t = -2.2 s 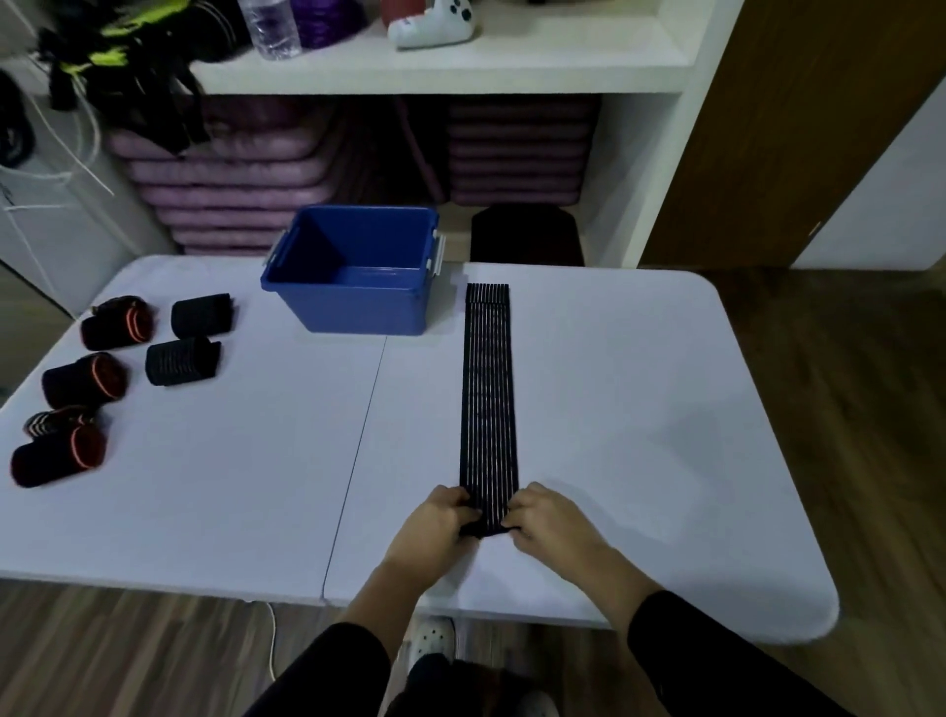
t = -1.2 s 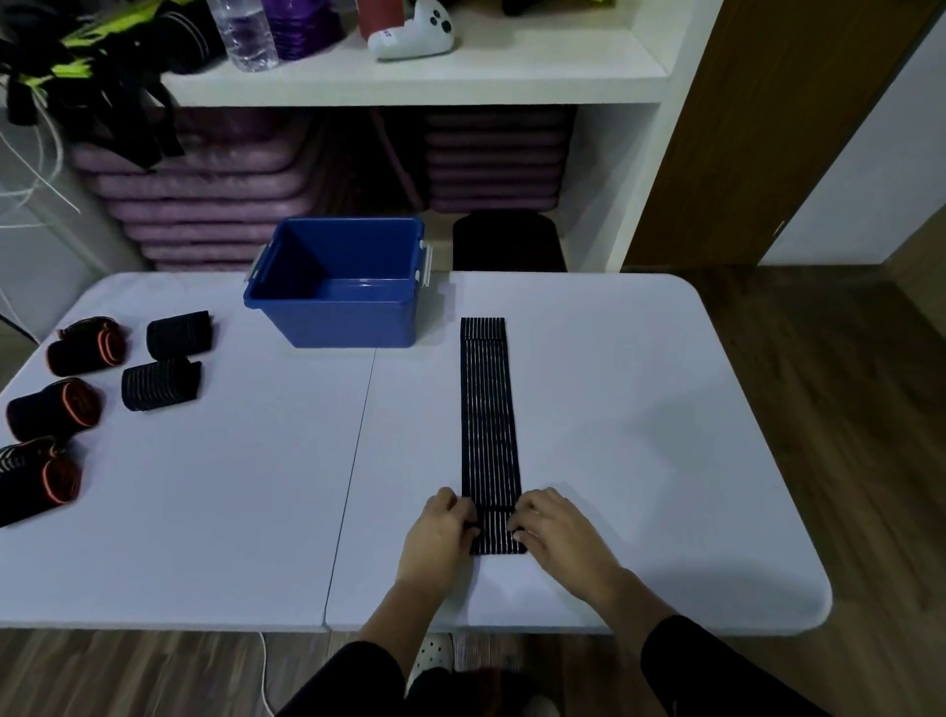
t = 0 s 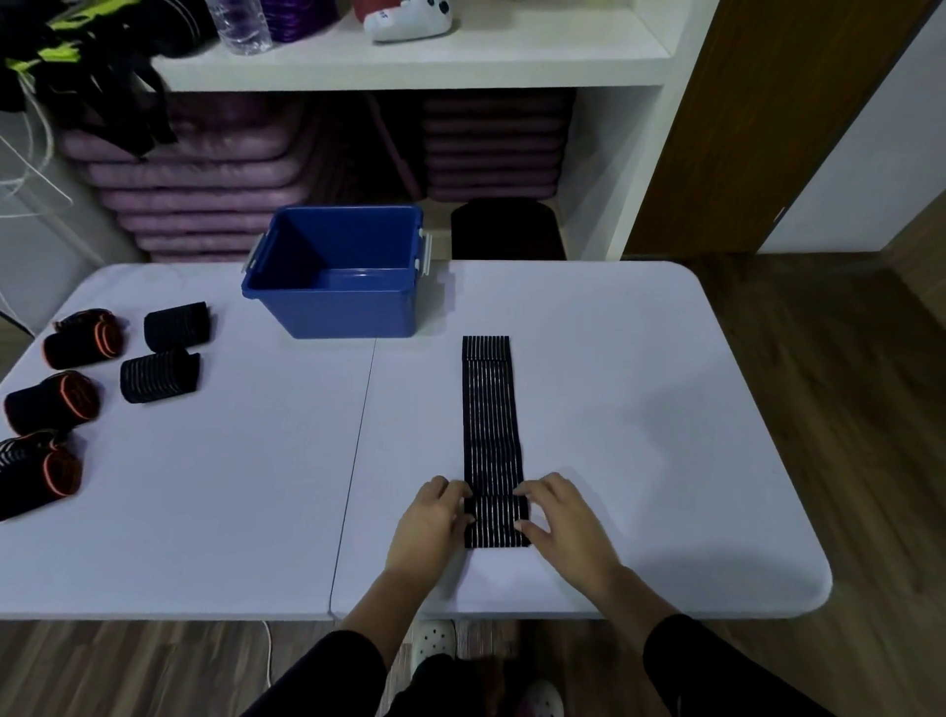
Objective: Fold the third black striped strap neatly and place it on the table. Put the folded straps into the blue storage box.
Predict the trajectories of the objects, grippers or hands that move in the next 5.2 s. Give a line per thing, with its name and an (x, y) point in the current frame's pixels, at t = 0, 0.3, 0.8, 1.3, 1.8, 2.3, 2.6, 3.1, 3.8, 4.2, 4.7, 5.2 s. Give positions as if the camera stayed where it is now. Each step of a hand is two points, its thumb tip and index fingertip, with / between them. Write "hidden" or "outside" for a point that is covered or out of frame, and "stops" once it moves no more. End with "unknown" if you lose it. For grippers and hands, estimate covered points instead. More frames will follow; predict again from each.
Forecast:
black striped strap: (492, 442) (492, 440) (495, 453) (494, 439) (496, 444) (497, 434) (497, 432) (498, 451) (495, 459) (492, 468) (410, 340) (304, 230)
left hand: (469, 513)/(468, 492) (474, 556)/(473, 507) (476, 504)/(464, 483) (487, 514)/(486, 472) (494, 499)/(488, 476) (483, 460)/(470, 438) (486, 485)/(484, 439) (473, 450)/(474, 438) (466, 456)/(468, 442) (466, 462)/(460, 441) (344, 357)/(343, 335) (257, 253)/(257, 228)
right hand: (514, 518)/(515, 490) (516, 540)/(504, 497) (518, 501)/(524, 477) (518, 505)/(512, 478) (512, 502)/(510, 475) (521, 457)/(523, 434) (509, 484)/(506, 435) (521, 445)/(517, 433) (504, 454)/(522, 432) (502, 462)/(504, 432) (430, 336)/(435, 315) (325, 233)/(338, 217)

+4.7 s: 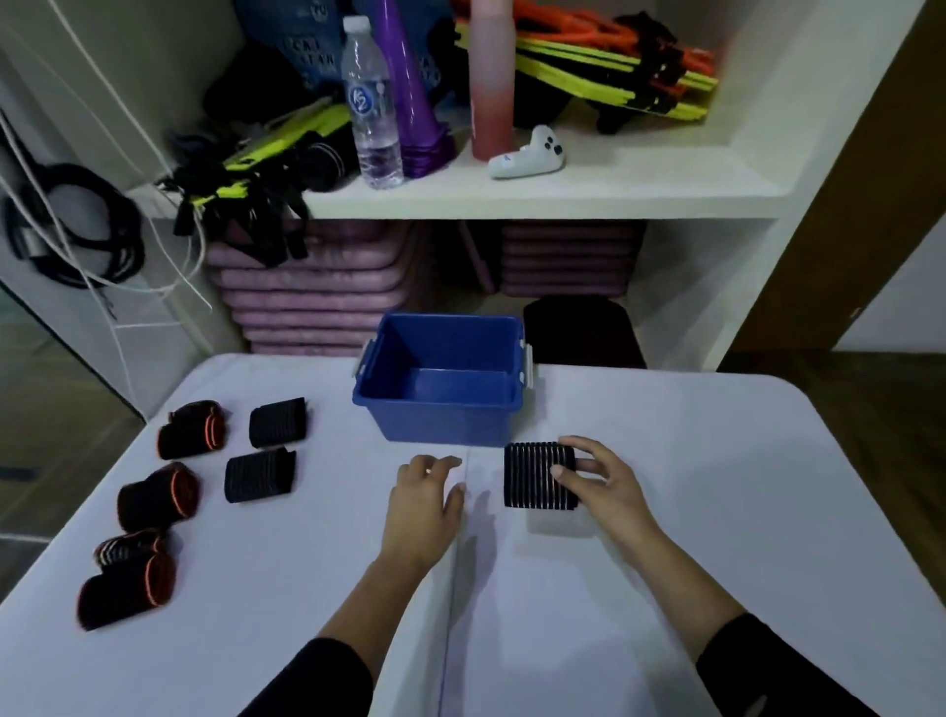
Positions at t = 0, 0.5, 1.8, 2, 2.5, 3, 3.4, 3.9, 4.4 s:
black striped strap: (540, 475) (427, 349) (405, 467) stops
black striped strap: (259, 475) (259, 475) (259, 475) (259, 475) (263, 477) (265, 475) (324, 384) (430, 420) (418, 428)
left hand: (459, 481)/(456, 454) (369, 362)/(370, 337) (349, 419)/(355, 391) (271, 430)/(275, 411) (240, 458)/(239, 448) (237, 462)/(237, 444) (278, 393)/(283, 370) (360, 408)/(369, 378) (357, 410)/(371, 381)
right hand: (553, 467)/(558, 443) (438, 346)/(449, 330) (409, 450)/(427, 423) (352, 397)/(342, 385) (258, 462)/(286, 436) (260, 466)/(277, 443) (328, 372)/(338, 349) (435, 412)/(447, 400) (420, 421)/(432, 407)

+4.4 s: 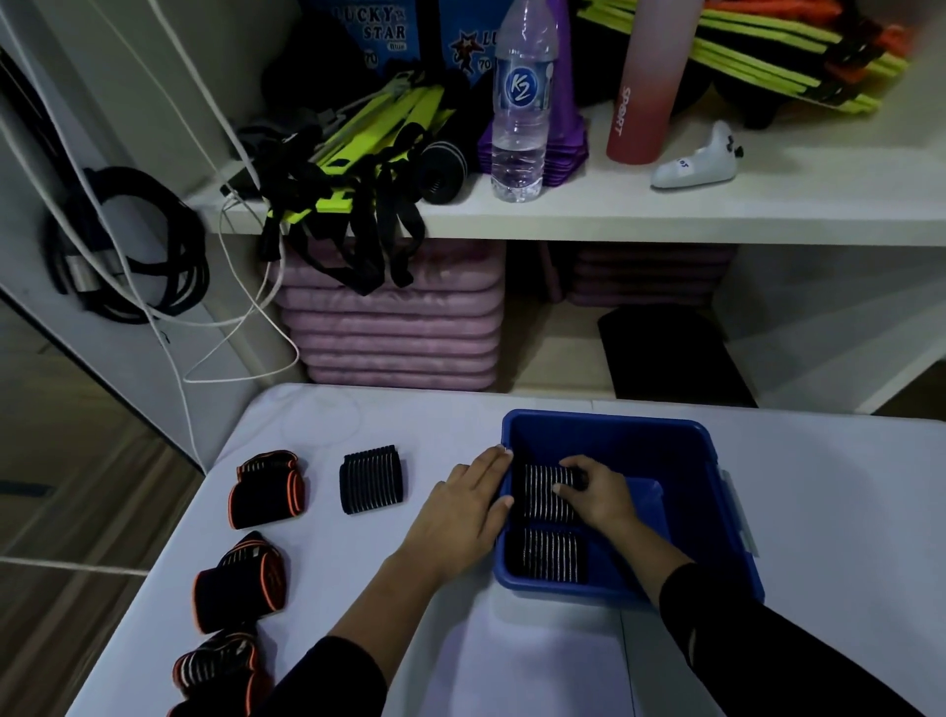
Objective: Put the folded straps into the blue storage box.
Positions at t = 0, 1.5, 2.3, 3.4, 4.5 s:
black striped strap: (371, 479) (396, 449) (558, 510) (556, 518) (556, 518)
black wrap with orange trim: (220, 682) (220, 682) (220, 682) (220, 682) (289, 665)
left hand: (512, 496)/(512, 447) (378, 460)/(360, 427) (512, 518)/(512, 467) (282, 641)/(291, 610) (233, 697)/(235, 633)
right hand: (553, 488)/(561, 466) (407, 442)/(404, 422) (572, 512)/(578, 489) (416, 601)/(399, 583) (273, 698)/(274, 655)

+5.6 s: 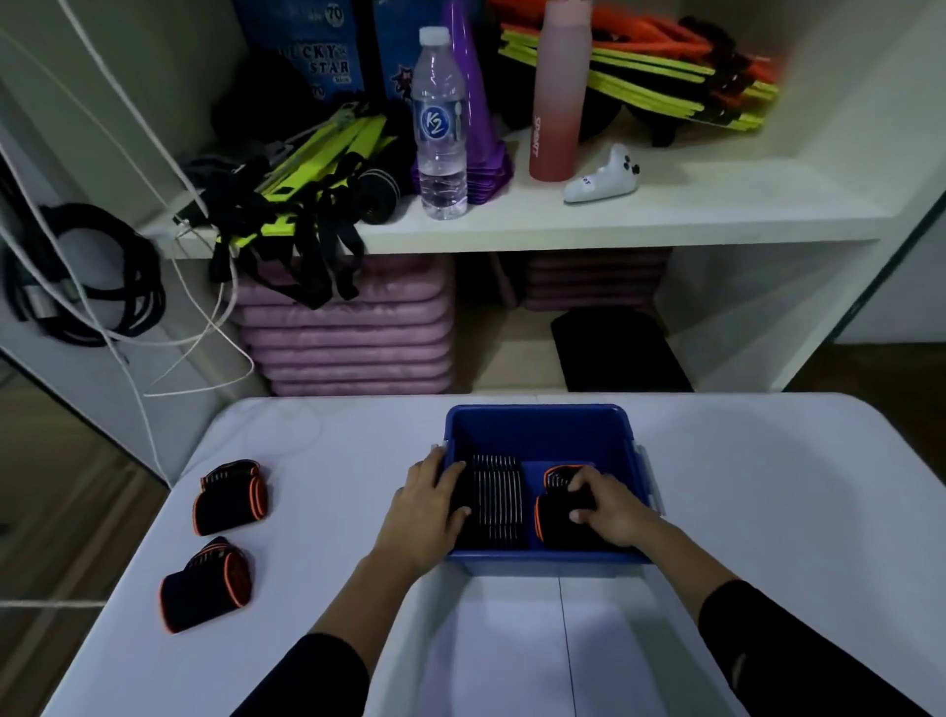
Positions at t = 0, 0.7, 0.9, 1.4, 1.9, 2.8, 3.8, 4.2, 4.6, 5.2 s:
black wrap with orange trim: (568, 512) (558, 529) (558, 539) stops
black wrap with orange trim: (205, 587) (205, 587) (205, 587) (212, 579) (217, 582) (474, 439) (555, 481) (553, 480) (528, 471) (528, 471)
left hand: (467, 504)/(459, 453) (465, 500)/(458, 455) (436, 497)/(432, 457) (183, 589)/(175, 558) (177, 596)/(179, 562) (404, 487)/(405, 443) (477, 487)/(467, 439) (475, 487)/(466, 442) (413, 464)/(416, 437) (203, 514)/(196, 494)
right hand: (573, 513)/(573, 492) (561, 535)/(557, 503) (532, 480)/(522, 462) (256, 576)/(257, 536) (201, 600)/(195, 554) (470, 448)/(469, 410) (562, 486)/(548, 448) (558, 488)/(546, 445) (522, 440)/(525, 422) (261, 500)/(268, 462)

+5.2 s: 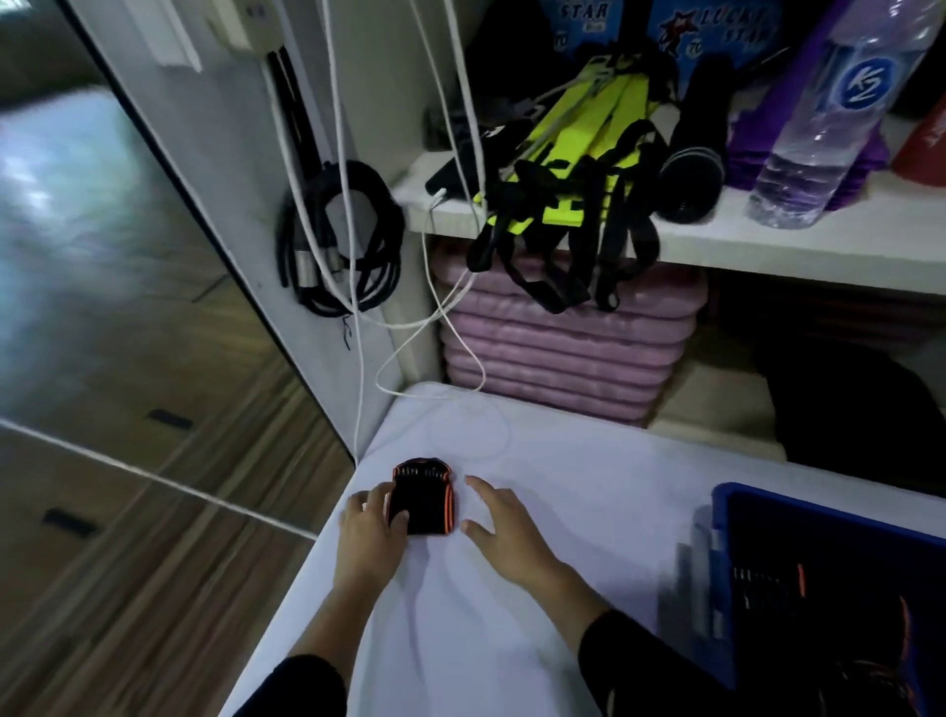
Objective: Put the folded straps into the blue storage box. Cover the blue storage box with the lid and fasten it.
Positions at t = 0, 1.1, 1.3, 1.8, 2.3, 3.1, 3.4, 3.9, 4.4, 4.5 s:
black wrap with orange trim: (421, 498) (599, 486) (760, 505) (900, 640) (862, 641) hidden hidden hidden hidden hidden
left hand: (399, 517)/(392, 489) (582, 513)/(571, 458) (707, 551)/(692, 481) (769, 630)/(755, 548) (763, 629)/(753, 551) outside unknown
right hand: (462, 520)/(468, 474) (608, 505)/(607, 467) (777, 526)/(781, 484) (933, 660)/(937, 628) (894, 677)/(876, 622) outside unknown

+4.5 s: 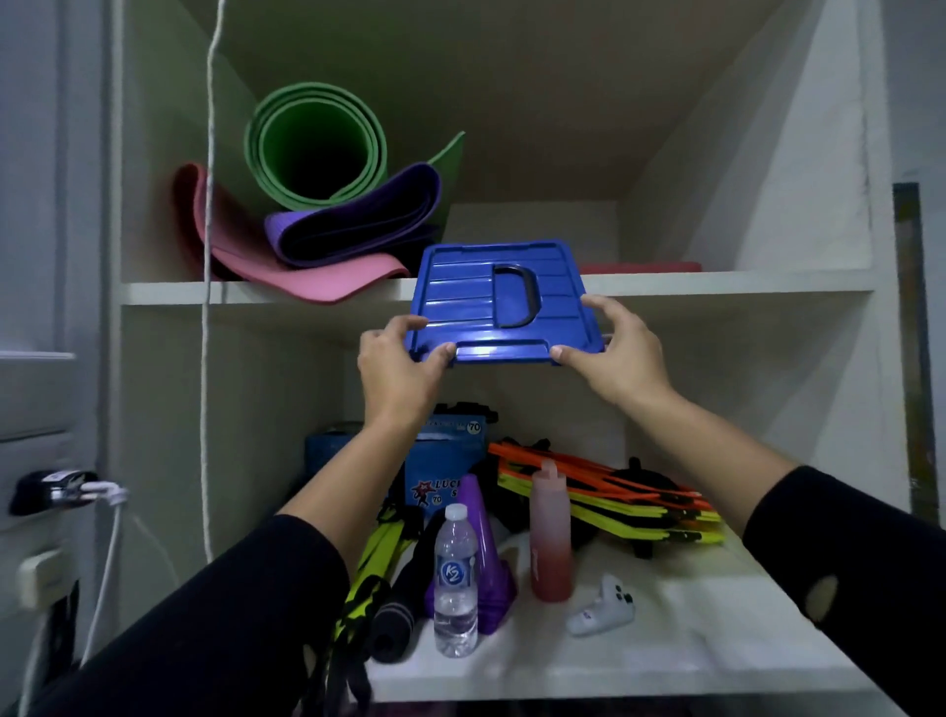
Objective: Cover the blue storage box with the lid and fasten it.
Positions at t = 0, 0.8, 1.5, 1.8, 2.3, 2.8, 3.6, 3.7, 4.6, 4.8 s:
blue box lid with handle: (503, 302) outside outside outside outside outside outside outside outside outside
left hand: (452, 337)/(426, 316) outside outside outside outside outside outside outside outside outside
right hand: (551, 347)/(580, 295) outside outside outside outside outside outside outside outside outside

